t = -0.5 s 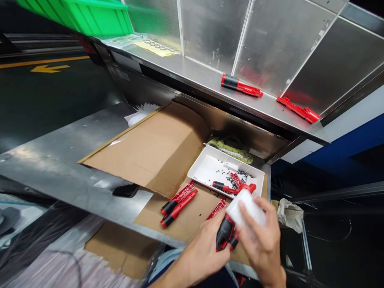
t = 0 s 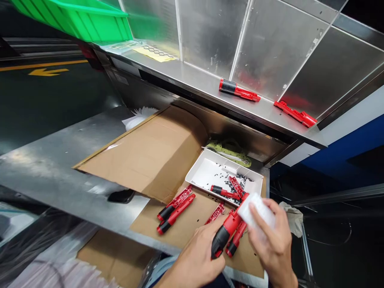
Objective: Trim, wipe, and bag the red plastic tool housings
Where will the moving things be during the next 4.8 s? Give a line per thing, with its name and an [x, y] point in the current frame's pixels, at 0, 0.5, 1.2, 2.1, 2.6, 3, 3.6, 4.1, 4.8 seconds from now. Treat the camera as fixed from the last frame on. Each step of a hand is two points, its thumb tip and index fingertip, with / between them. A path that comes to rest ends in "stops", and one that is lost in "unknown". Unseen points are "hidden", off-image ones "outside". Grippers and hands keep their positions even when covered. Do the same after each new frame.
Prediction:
red plastic tool housing with black grip: [231, 223] [232, 220] [231, 222] [227, 226] [210, 275] outside outside outside [216, 229]
white wiping pad: [255, 213] [260, 209] [256, 210] [253, 218] outside outside outside outside [267, 236]
left hand: [219, 257]/[236, 238] [218, 247]/[235, 214] [219, 260]/[231, 219] [211, 258]/[230, 232] outside/[197, 285] outside outside outside [190, 258]/[215, 230]
right hand: [253, 224]/[249, 207] [252, 226]/[248, 208] [253, 218]/[254, 202] [253, 221]/[255, 204] outside outside outside outside [268, 246]/[260, 230]

